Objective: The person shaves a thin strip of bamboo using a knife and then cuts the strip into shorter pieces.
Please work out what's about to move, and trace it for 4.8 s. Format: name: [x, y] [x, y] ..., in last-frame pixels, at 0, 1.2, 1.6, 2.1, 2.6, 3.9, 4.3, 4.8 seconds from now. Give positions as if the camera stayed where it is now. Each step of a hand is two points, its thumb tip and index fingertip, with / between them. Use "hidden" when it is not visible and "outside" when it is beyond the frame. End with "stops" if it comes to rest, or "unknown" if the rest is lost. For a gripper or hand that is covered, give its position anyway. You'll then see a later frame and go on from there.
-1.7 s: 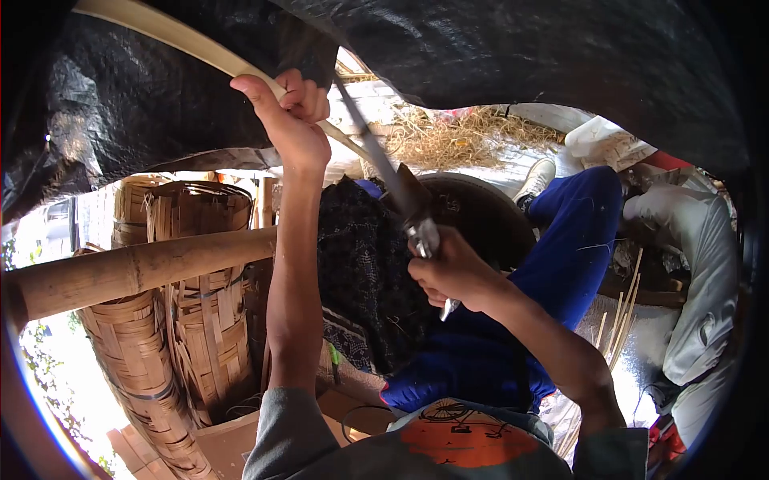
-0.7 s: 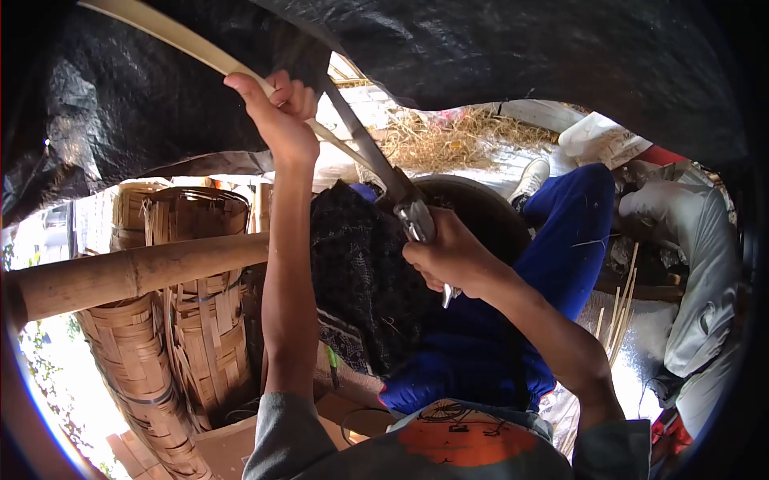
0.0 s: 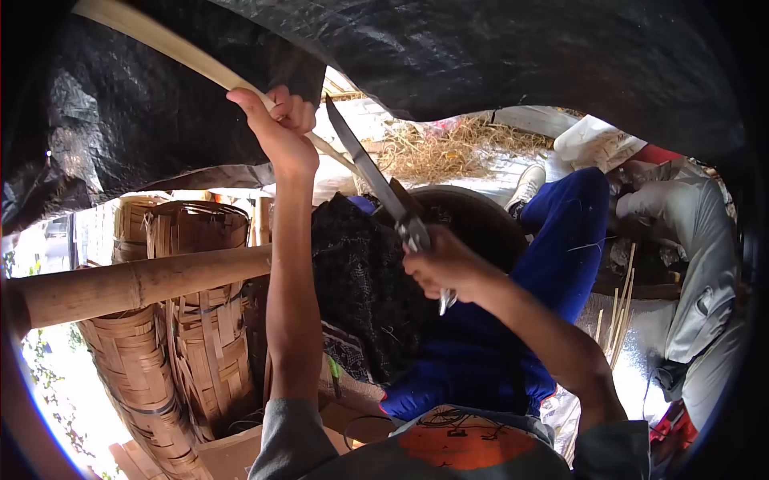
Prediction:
long flat bamboo strip: [231, 82] [236, 74] [248, 81] [226, 114] [223, 124] [231, 120] [222, 118] [224, 115]
long knife with metal handle: [389, 202] [387, 214] [392, 200] [430, 194] [389, 205] [379, 195] [393, 220] [409, 227]
left hand: [222, 98]/[274, 123] [222, 96]/[277, 118] [227, 94]/[280, 117] [222, 110]/[249, 124] [217, 125]/[253, 136] [226, 116]/[252, 136] [230, 111]/[252, 123] [220, 109]/[249, 113]
right hand: [404, 268]/[410, 254] [403, 269]/[408, 261] [405, 267]/[413, 261] [443, 263]/[442, 253] [412, 273]/[411, 263] [413, 262]/[411, 252] [414, 273]/[415, 267] [424, 274]/[429, 272]

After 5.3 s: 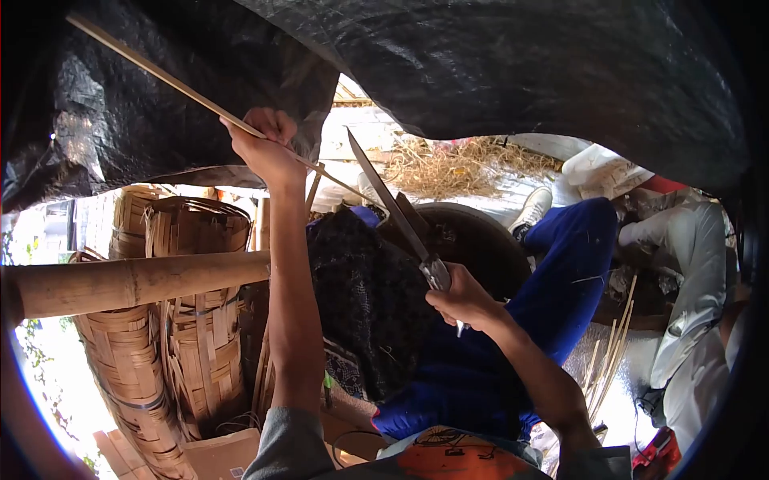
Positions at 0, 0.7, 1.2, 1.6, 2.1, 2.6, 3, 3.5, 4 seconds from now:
long flat bamboo strip: [233, 121] [237, 126] [235, 140] [225, 150] [224, 141] [222, 118] [208, 142] [211, 147] [185, 170]
long knife with metal handle: [408, 233] [438, 221] [433, 223] [432, 226] [379, 220] [396, 212] [451, 228] [448, 233] [449, 235]
left hand: [222, 116]/[262, 142] [207, 129]/[265, 151] [205, 148]/[265, 166] [196, 158]/[253, 174] [206, 152]/[263, 171] [222, 137]/[275, 166] [202, 156]/[254, 173] [211, 155]/[247, 160] [144, 109]/[169, 151]
right hand: [431, 298]/[434, 289] [452, 278]/[456, 274] [450, 280]/[454, 277] [449, 282]/[454, 279] [410, 312]/[416, 301] [424, 299]/[432, 286] [461, 287]/[470, 281] stops

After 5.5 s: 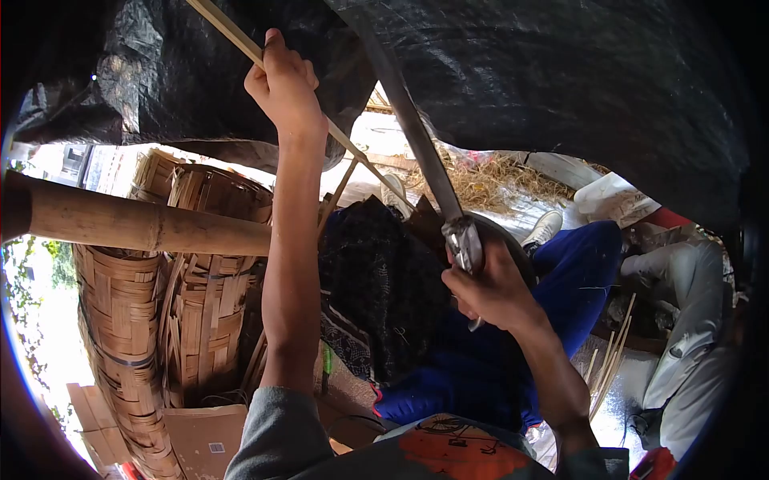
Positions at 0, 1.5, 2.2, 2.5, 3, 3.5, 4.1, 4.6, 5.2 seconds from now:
long flat bamboo strip: [315, 115] [324, 106] [331, 92] [334, 103] [313, 110] [308, 114] [328, 119] [344, 107] [315, 116]
long knife with metal handle: [437, 182] [460, 161] [409, 233] [463, 177] [451, 207] [489, 208] [474, 192] [427, 240] [447, 252]
left hand: [277, 34]/[283, 75] [290, 21]/[292, 69] [309, 10]/[309, 56] [294, 19]/[293, 65] [270, 34]/[268, 77] [273, 47]/[264, 94] [328, 60]/[304, 103] [353, 60]/[326, 101] [311, 65]/[299, 108]
right hand: [450, 275]/[450, 259] [433, 264]/[440, 246] [410, 303]/[417, 291] [448, 271]/[466, 258] [452, 274]/[460, 267] [488, 281]/[498, 275] [481, 272]/[478, 261] [433, 296]/[443, 283] [444, 297]/[453, 291]

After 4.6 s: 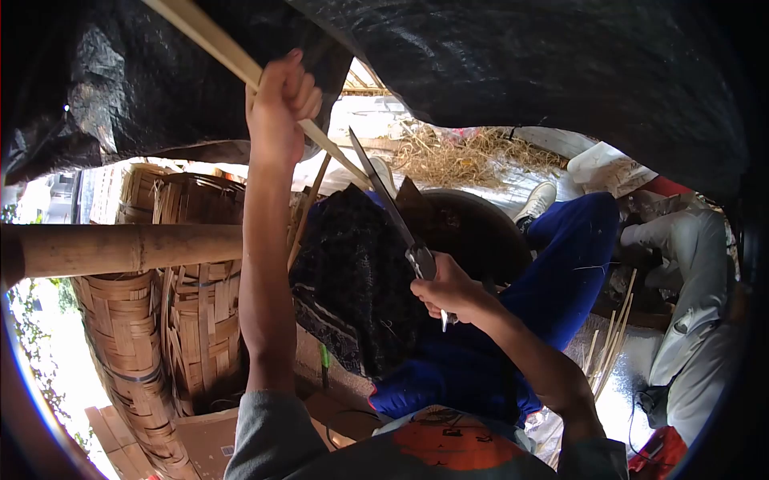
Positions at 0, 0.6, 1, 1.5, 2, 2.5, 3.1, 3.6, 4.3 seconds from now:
long flat bamboo strip: [286, 106] [261, 119] [258, 140] [261, 126] [287, 110] [283, 111] [260, 132] [269, 127] [265, 125]
long knife with metal handle: [402, 230] [429, 239] [475, 216] [453, 222] [456, 194] [425, 202] [421, 193] [421, 184] [429, 205]
left hand: [288, 54]/[267, 102] [249, 67]/[244, 113] [199, 113]/[235, 106] [220, 120]/[273, 138] [247, 103]/[298, 129] [241, 101]/[288, 129] [211, 130]/[264, 145] [221, 125]/[272, 145] [215, 119]/[265, 140]
right hand: [414, 289]/[423, 275] [429, 286]/[438, 280] [479, 282]/[481, 273] [463, 289]/[463, 281] [466, 262]/[468, 252] [453, 245]/[456, 240] [462, 229]/[466, 222] [462, 223]/[466, 217] [462, 245]/[464, 242]

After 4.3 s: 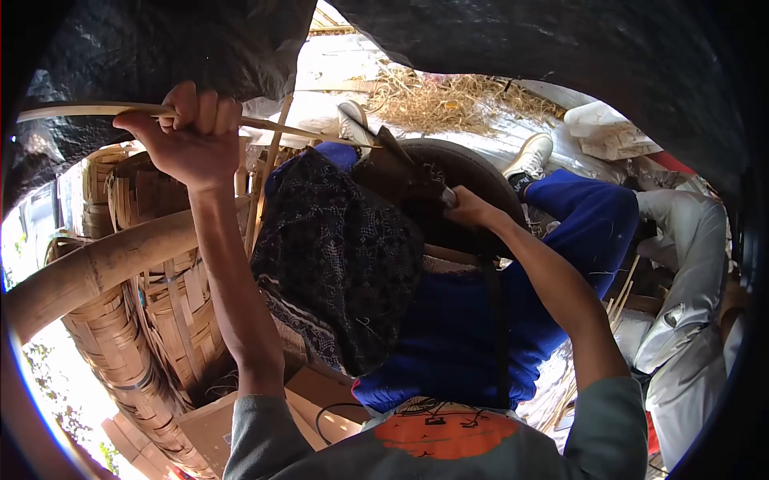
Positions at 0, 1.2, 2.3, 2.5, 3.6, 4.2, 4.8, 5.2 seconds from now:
long flat bamboo strip: [174, 113] [166, 78] [131, 170] [140, 176] [143, 193] [139, 186] [132, 176] [122, 162]
long knife with metal handle: [408, 162] [455, 176] [484, 270] [486, 264] [380, 206] [346, 208] [358, 212] [357, 184]
left hand: [110, 129]/[178, 131] [193, 78]/[200, 77] [115, 119]/[136, 177] [121, 124]/[141, 183] [117, 162]/[144, 203] [116, 146]/[144, 194] [129, 130]/[149, 187] [138, 107]/[155, 169]
right hand: [448, 210]/[450, 204] [475, 272]/[482, 264] [476, 362]/[481, 360] [480, 354]/[485, 350] [412, 299]/[415, 289] [387, 330]/[389, 313] [384, 303]/[376, 283] [393, 287]/[395, 272]

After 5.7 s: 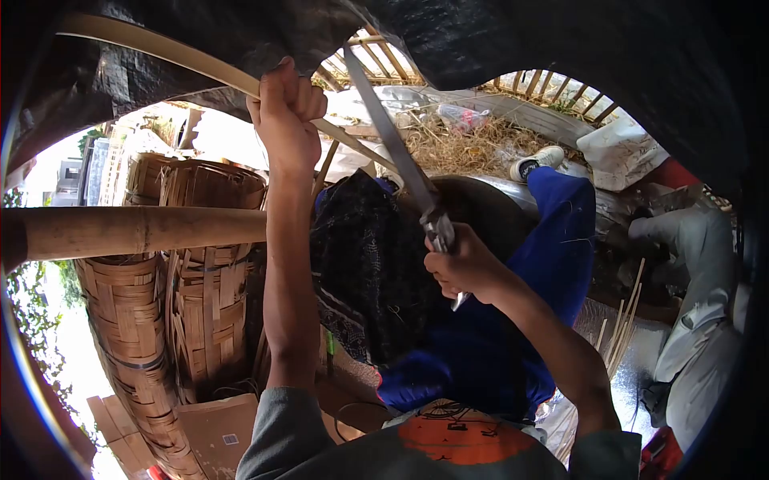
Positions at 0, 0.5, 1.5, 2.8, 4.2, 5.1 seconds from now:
long flat bamboo strip: [258, 90] [253, 101] [255, 97] [272, 85] [281, 95] [304, 74]
long knife with metal handle: [417, 186] [414, 154] [418, 145] [410, 210] [473, 197] [434, 196]
left hand: [283, 63]/[275, 109] [272, 72]/[270, 115] [274, 66]/[271, 111] [272, 57]/[283, 89] [231, 72]/[270, 83] [283, 55]/[314, 64]
right hand: [424, 266]/[429, 253] [446, 247]/[452, 236] [446, 229]/[454, 225] [430, 267]/[431, 261] [476, 254]/[481, 249] [451, 269]/[456, 263]

